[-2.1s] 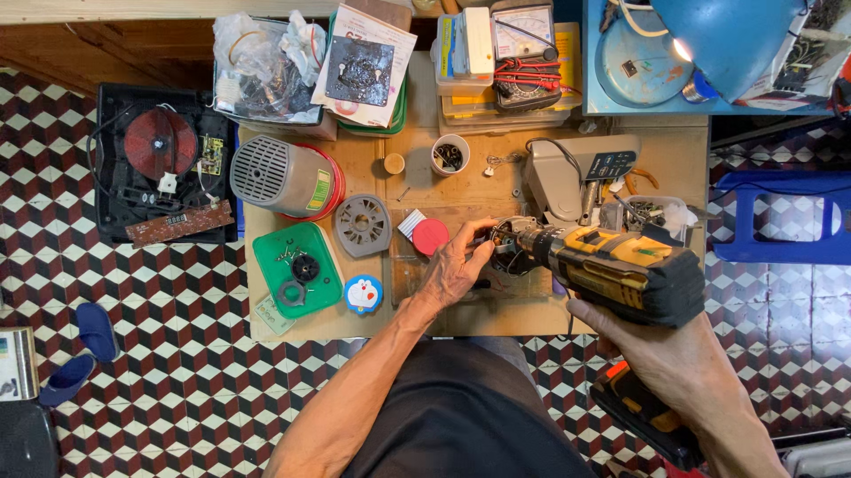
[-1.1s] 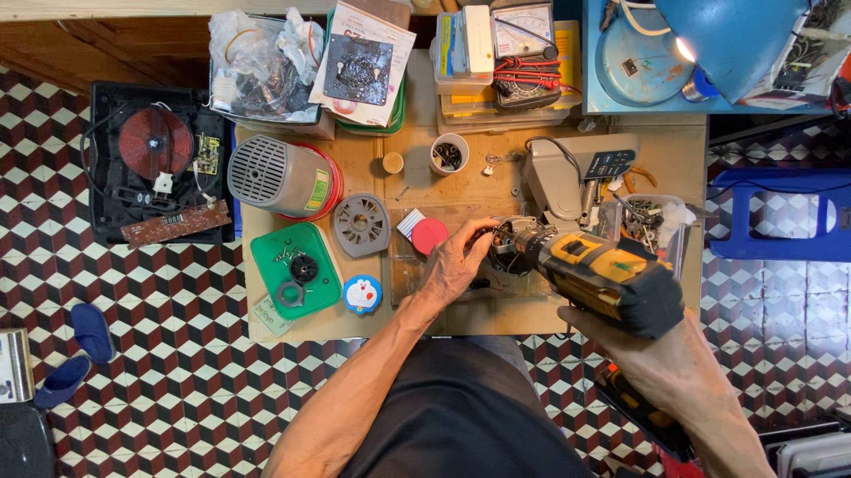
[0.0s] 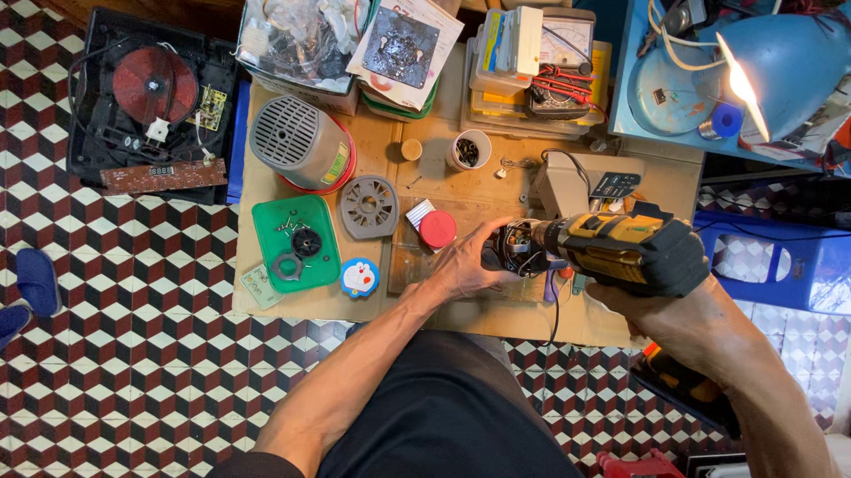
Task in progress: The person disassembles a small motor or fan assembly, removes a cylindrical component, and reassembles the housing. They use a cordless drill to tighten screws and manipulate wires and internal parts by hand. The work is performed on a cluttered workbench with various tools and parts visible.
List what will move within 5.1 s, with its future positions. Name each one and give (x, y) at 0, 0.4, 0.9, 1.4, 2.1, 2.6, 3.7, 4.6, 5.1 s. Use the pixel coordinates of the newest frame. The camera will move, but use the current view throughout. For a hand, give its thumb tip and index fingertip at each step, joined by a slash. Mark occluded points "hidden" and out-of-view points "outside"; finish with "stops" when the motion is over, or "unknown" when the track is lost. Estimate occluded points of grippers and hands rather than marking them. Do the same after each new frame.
yellow and black cordless drill: (630, 255) (623, 249) (618, 254) (616, 251) (611, 247) (606, 257) (693, 283) (671, 309) (671, 309)
fan motor assembly with grey control housing: (516, 248) (517, 248) (515, 248) (515, 247) (514, 247) (516, 247) (561, 257) (611, 255) (637, 255)
left hand: (515, 283)/(510, 217) (512, 277)/(509, 220) (511, 277)/(508, 221) (511, 276)/(507, 220) (510, 276)/(506, 220) (511, 274)/(507, 222) (553, 287)/(547, 223) (556, 262)/(538, 220) (543, 280)/(542, 272)
right hand: (580, 281)/(586, 253) (574, 276)/(577, 246) (572, 282)/(582, 262) (575, 281)/(587, 263) (571, 278)/(568, 246) (585, 289)/(578, 251) (666, 300)/(677, 294) (643, 291)/(657, 237) (668, 282)/(673, 230)

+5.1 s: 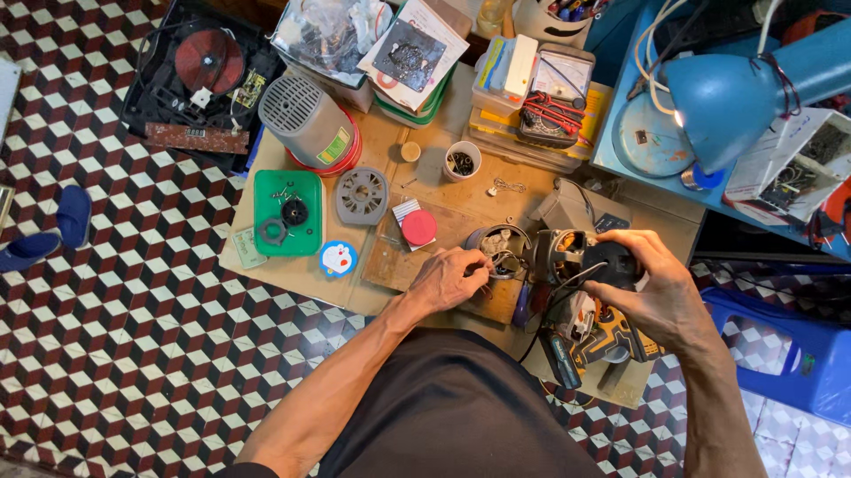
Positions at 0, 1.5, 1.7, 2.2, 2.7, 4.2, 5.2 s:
fan motor assembly with grey control housing: (564, 258) (666, 258) (666, 257) (640, 253) (672, 258) (715, 269) (697, 256)
left hand: (484, 275)/(488, 271) (665, 329)/(669, 323) (598, 265)/(600, 301) (563, 238)/(574, 242) (592, 246)/(599, 229) (635, 208)/(609, 241) (615, 197)/(595, 228)
right hand: (587, 289)/(600, 239) (683, 298)/(727, 268) (683, 296)/(731, 267) (662, 295)/(710, 256) (711, 308)/(756, 272) (751, 309)/(771, 278) (737, 294)/(758, 264)

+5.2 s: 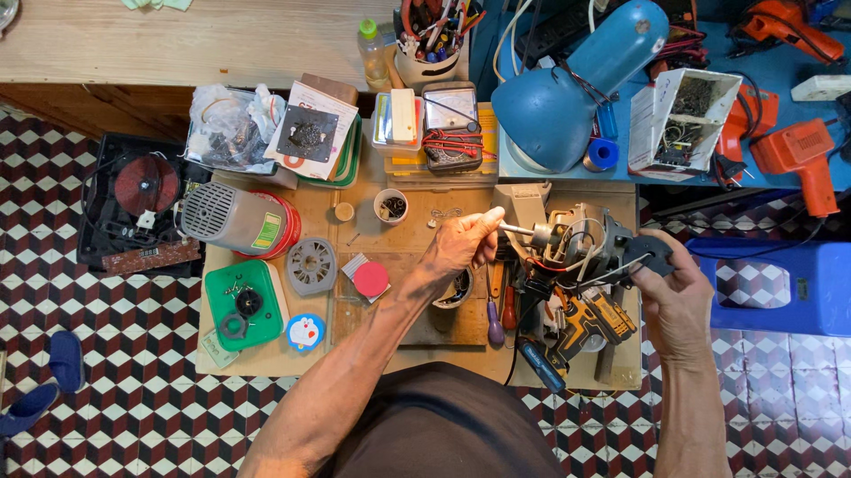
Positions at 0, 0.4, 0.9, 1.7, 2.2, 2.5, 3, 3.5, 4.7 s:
fan motor assembly with grey control housing: (585, 244) (563, 234) (540, 243) (523, 244) (524, 247) stops
left hand: (496, 213)/(493, 245) (480, 215)/(477, 243) (453, 223)/(454, 253) (439, 245)/(443, 277) (437, 254)/(443, 284) (438, 262)/(443, 292) (441, 264)/(446, 294) (444, 266)/(450, 295) (439, 273)/(455, 292)
right hand: (631, 269)/(643, 234) (611, 262)/(619, 226) (584, 267)/(593, 229) (570, 259)/(573, 221) (575, 251)/(578, 217) stops

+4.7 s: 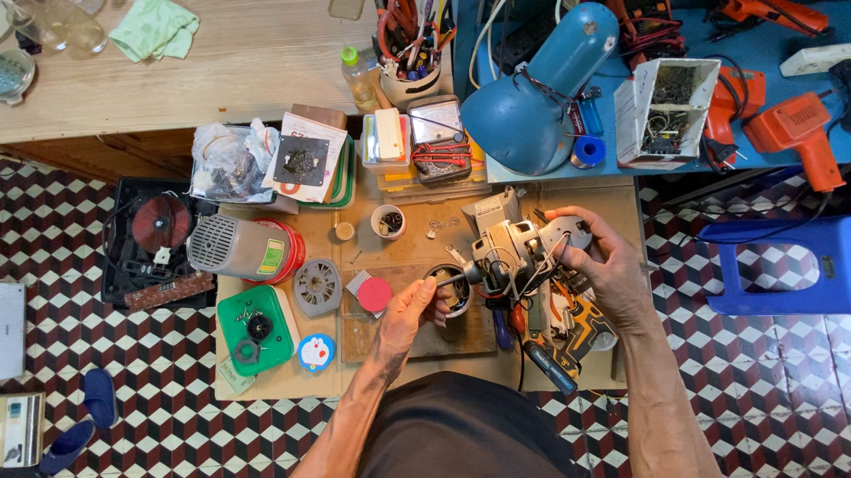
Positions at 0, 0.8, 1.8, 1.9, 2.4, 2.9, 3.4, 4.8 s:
left hand: (427, 283)/(447, 300) (428, 283)/(447, 299) (437, 299)/(436, 283) (439, 298)/(439, 287) (432, 282)/(442, 299) (441, 287)/(443, 298) (433, 275)/(446, 291) (434, 292)/(439, 294)

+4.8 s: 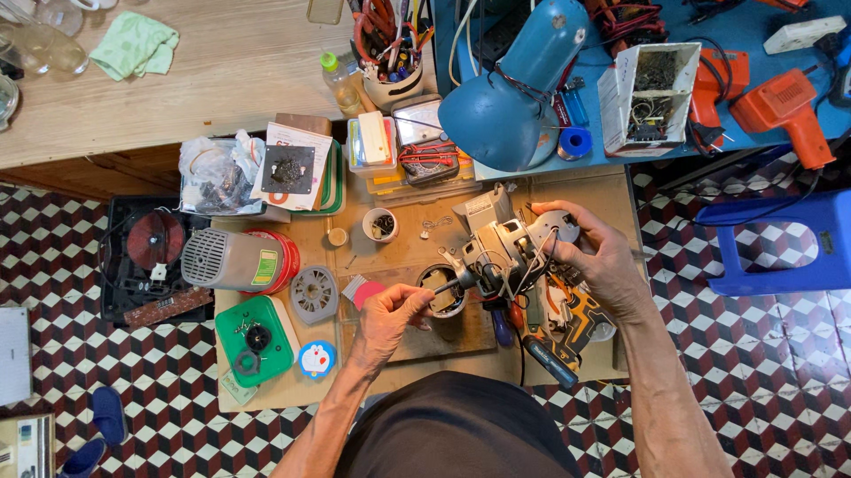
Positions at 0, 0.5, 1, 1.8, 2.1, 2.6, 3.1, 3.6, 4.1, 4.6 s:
fan motor assembly with grey control housing: (505, 255) (505, 251) (506, 243) (517, 235) (516, 236) (496, 244) (433, 279) (407, 288) (385, 302) (376, 315)
left hand: (424, 295)/(431, 296) (426, 288)/(432, 291) (423, 273)/(431, 274) (428, 243)/(436, 254) (426, 245)/(433, 254) (408, 258)/(417, 267) (415, 304)/(399, 290) (391, 306)/(391, 281) (376, 323)/(370, 295) (380, 323)/(372, 291)
right hand: (546, 246)/(542, 212) (549, 241)/(542, 208) (551, 238)/(548, 206) (568, 234)/(571, 205) (566, 235)/(568, 206) (537, 243)/(546, 212) (435, 298)/(441, 248) (432, 300)/(430, 250) (379, 325)/(369, 280) (370, 340)/(353, 294)

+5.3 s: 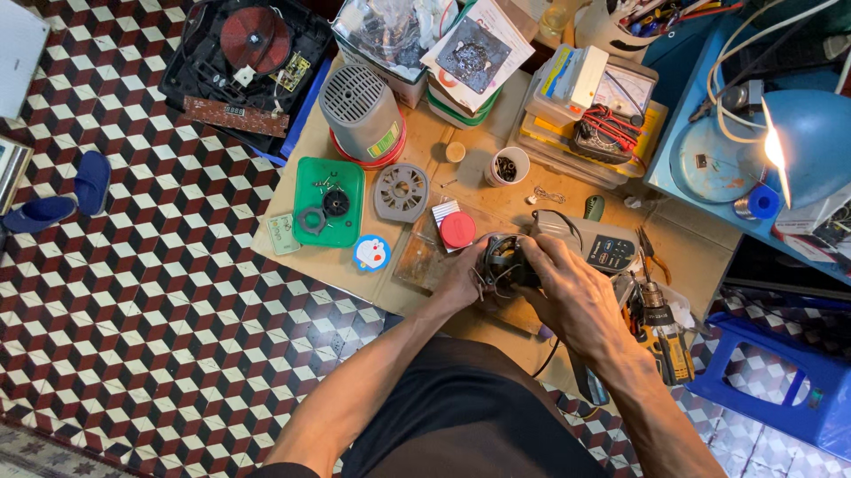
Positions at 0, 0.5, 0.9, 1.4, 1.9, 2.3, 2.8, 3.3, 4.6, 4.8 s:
fan motor assembly with grey control housing: (507, 263) (524, 257) (539, 248) (548, 264) (566, 263) (561, 269) (520, 277) (534, 262) (542, 274) (547, 280)
left hand: (503, 257)/(508, 230) (495, 235)/(517, 225) (473, 268)/(469, 261) (539, 296)/(529, 287) (541, 289)/(535, 278) (549, 309)/(542, 296) (552, 313)/(559, 316) (587, 329)/(581, 313) (568, 283)/(585, 230) (579, 291)/(596, 235)
right hand: (518, 290)/(522, 238) (539, 285)/(547, 229) (555, 276)/(569, 220) (563, 288)/(577, 233) (581, 285)/(604, 226) (575, 288)/(595, 232) (532, 304)/(537, 254) (563, 309)/(548, 249) (604, 247)/(580, 277) (600, 250)/(579, 265)

